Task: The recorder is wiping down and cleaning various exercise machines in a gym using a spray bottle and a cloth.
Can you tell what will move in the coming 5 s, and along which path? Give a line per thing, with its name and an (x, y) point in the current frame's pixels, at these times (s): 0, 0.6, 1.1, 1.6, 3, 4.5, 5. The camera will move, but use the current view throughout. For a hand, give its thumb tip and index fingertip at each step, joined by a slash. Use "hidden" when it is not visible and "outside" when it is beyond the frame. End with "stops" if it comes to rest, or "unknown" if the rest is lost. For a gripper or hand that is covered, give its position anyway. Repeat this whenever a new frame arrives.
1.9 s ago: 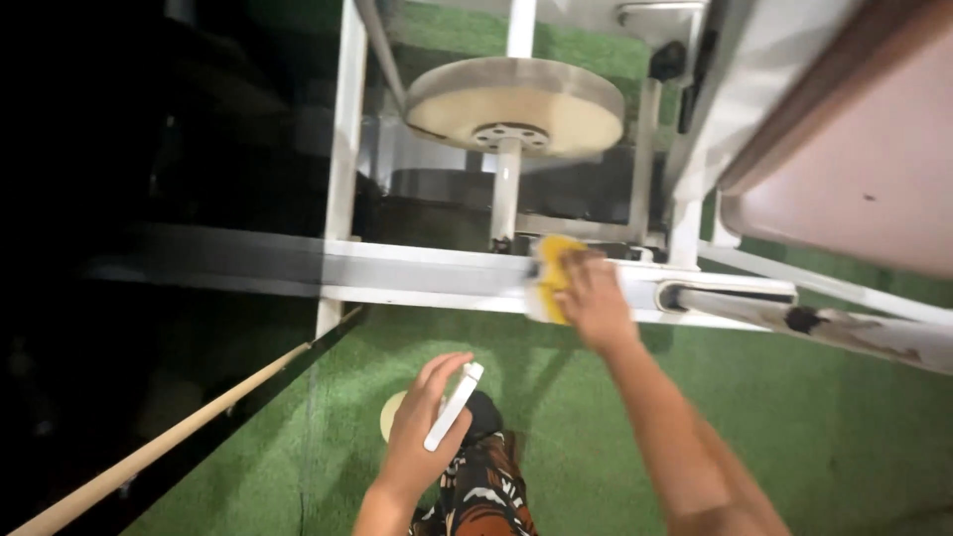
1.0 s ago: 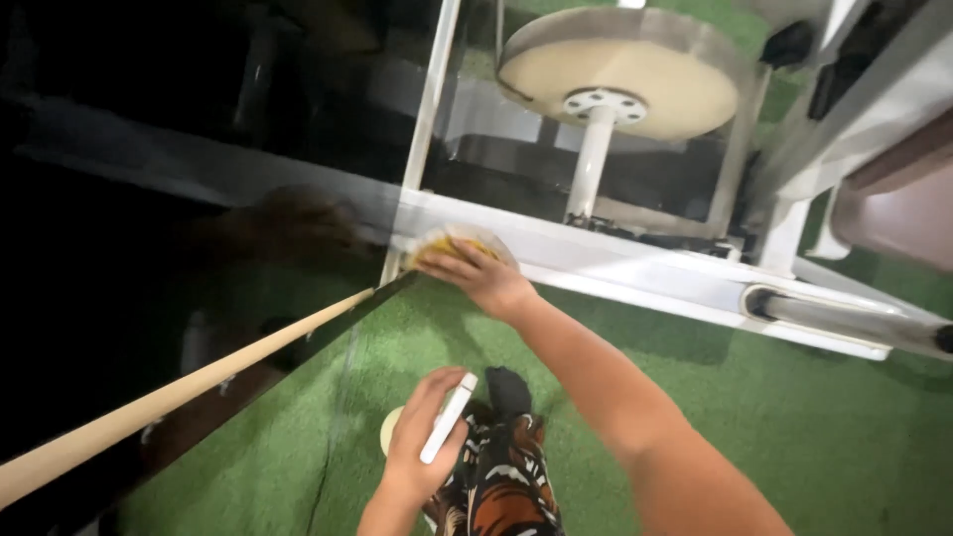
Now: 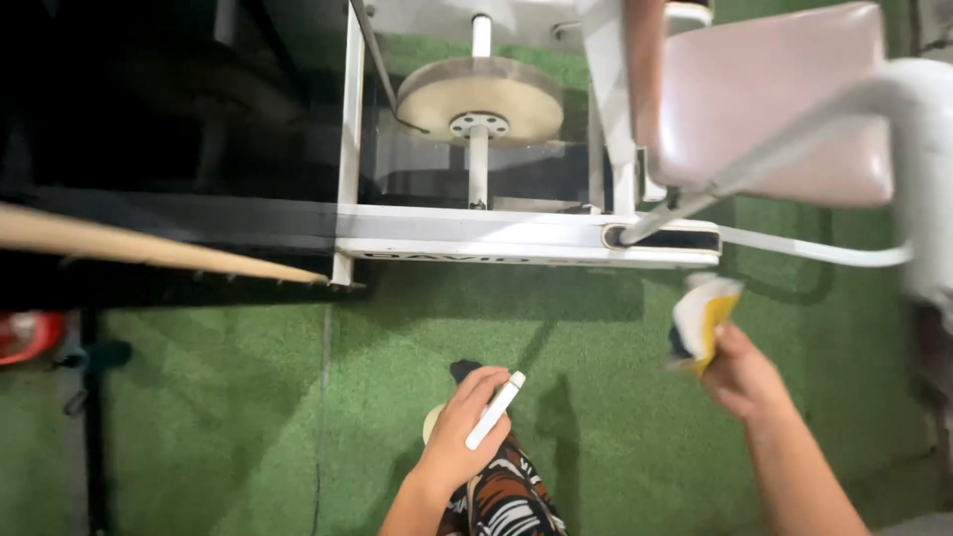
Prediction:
yellow and white cloth: (700, 322) (813, 189) (583, 280) (574, 376) hidden hidden hidden
spray bottle with white trigger head: (476, 417) outside outside outside hidden hidden hidden
left hand: (500, 417)/(505, 377) outside outside outside unknown
right hand: (715, 331)/(698, 319) (783, 274)/(897, 186) (572, 289)/(599, 317) (555, 427)/(598, 395) unknown

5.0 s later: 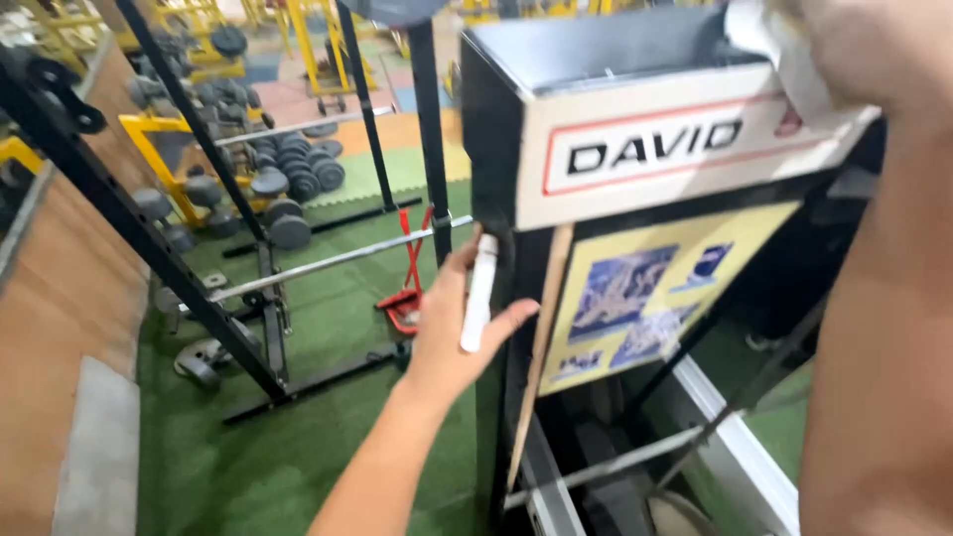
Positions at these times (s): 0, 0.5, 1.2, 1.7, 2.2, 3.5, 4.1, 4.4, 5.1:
yellow and white cloth: (782, 52) (489, 68) (515, 318) (499, 216) (483, 401) (474, 451) (502, 451) (509, 343) (510, 415)
spray bottle with white trigger head: (476, 301) (479, 293) (423, 383) (409, 403) (384, 449) (394, 456) (395, 447) (402, 418) (413, 412)
left hand: (534, 308)/(474, 236) (539, 295)/(487, 229) (443, 371)/(444, 337) (427, 398)/(428, 364) (404, 446)/(405, 415) (410, 457)/(409, 430) (412, 447)/(415, 422) (419, 422)/(425, 396) (432, 414)/(437, 397)
right hand: (780, 21)/(781, 15) (483, 55)/(500, 41) (502, 348)/(499, 298) (480, 254)/(476, 189) (481, 426)/(476, 389) (473, 477)/(462, 455) (508, 475)/(494, 449) (506, 361)/(498, 331) (503, 442)/(500, 427)

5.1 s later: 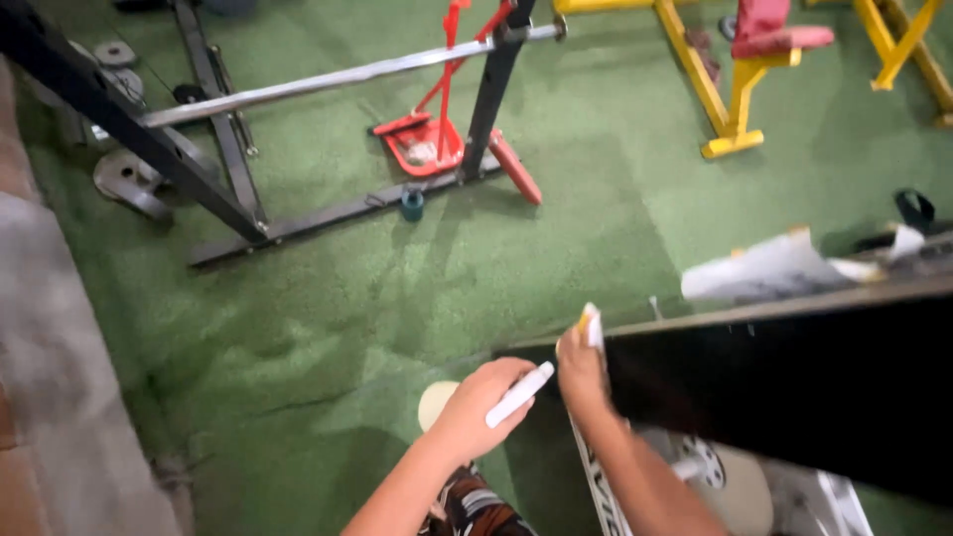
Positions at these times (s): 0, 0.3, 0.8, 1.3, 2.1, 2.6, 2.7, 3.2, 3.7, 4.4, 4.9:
yellow and white cloth: (590, 331) (596, 347) (741, 334) (774, 380) (620, 478) outside (603, 533) (602, 510) (560, 457) (547, 431) (592, 421)
spray bottle with white trigger head: (496, 398) (513, 385) (511, 342) (470, 330) (506, 368) (594, 398) (588, 394) (579, 364) (580, 364) (550, 329) (557, 319)
left hand: (528, 403)/(533, 374) (537, 402)/(550, 365) (527, 370)/(562, 338) (478, 359)/(519, 337) (509, 401)/(554, 390) (592, 428)/(635, 443) (589, 422)/(627, 442) (577, 385)/(607, 400) (576, 380)/(608, 388) (546, 344)/(575, 348) (551, 338)/(584, 343)
right hand: (579, 366)/(574, 343) (575, 382)/(581, 365) (738, 387)/(735, 328) (707, 376)/(749, 340) outside/(617, 467) (624, 514)/outside (588, 493)/outside outside/(646, 507) (589, 506)/(593, 477) (563, 460)/(572, 440) (598, 448)/(608, 437)

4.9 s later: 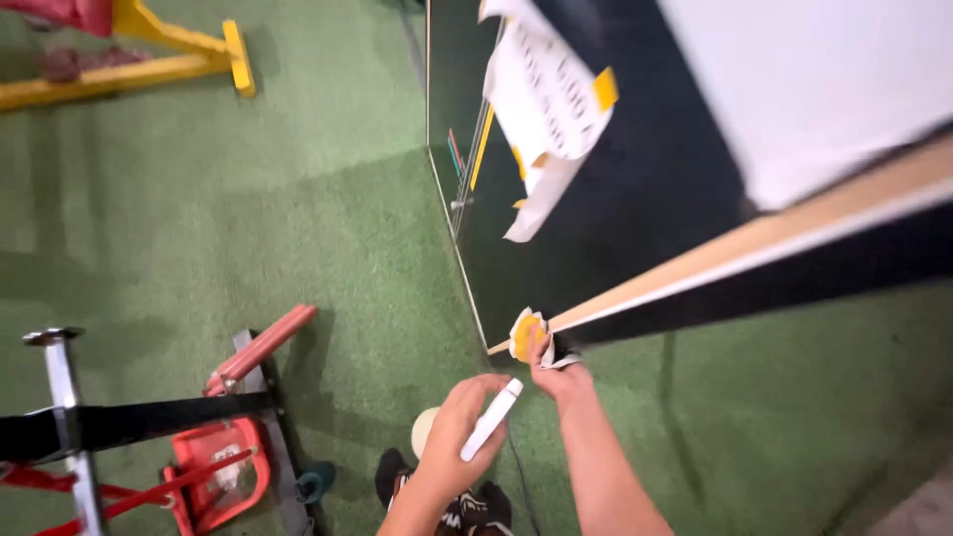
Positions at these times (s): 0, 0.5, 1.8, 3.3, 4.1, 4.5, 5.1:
yellow and white cloth: (533, 338) (660, 324) outside hidden hidden hidden hidden
spray bottle with white trigger head: (475, 424) (535, 475) (586, 464) outside outside (692, 305) (640, 18)
left hand: (499, 428)/(503, 387) (563, 478)/(586, 428) (634, 461)/(661, 402) outside outside (740, 299)/(824, 201) (693, 3)/outside
right hand: (559, 332)/(546, 322) (718, 317)/(674, 289) outside unknown

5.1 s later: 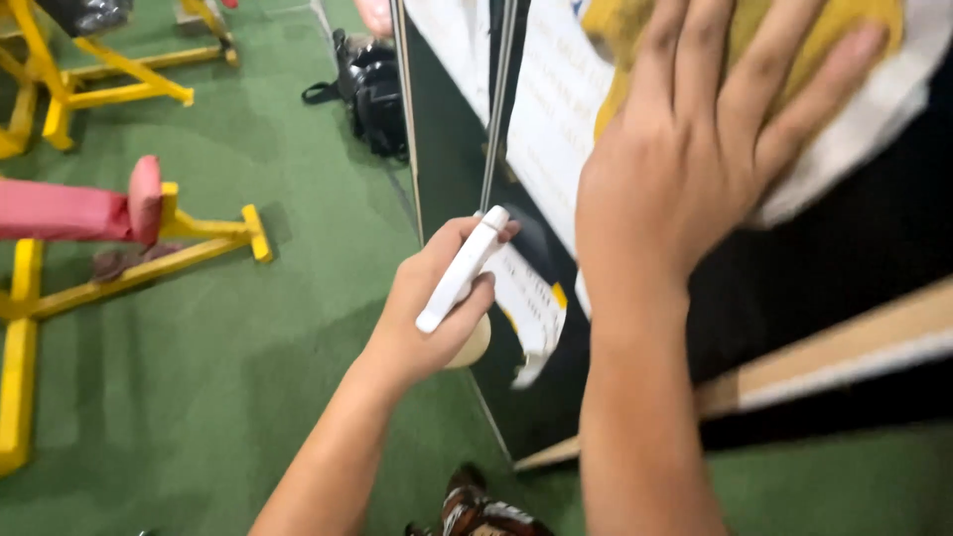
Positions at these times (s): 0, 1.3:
spray bottle with white trigger head: (460, 289) (475, 213)
left hand: (484, 281)/(502, 227) (485, 221)/(520, 198)

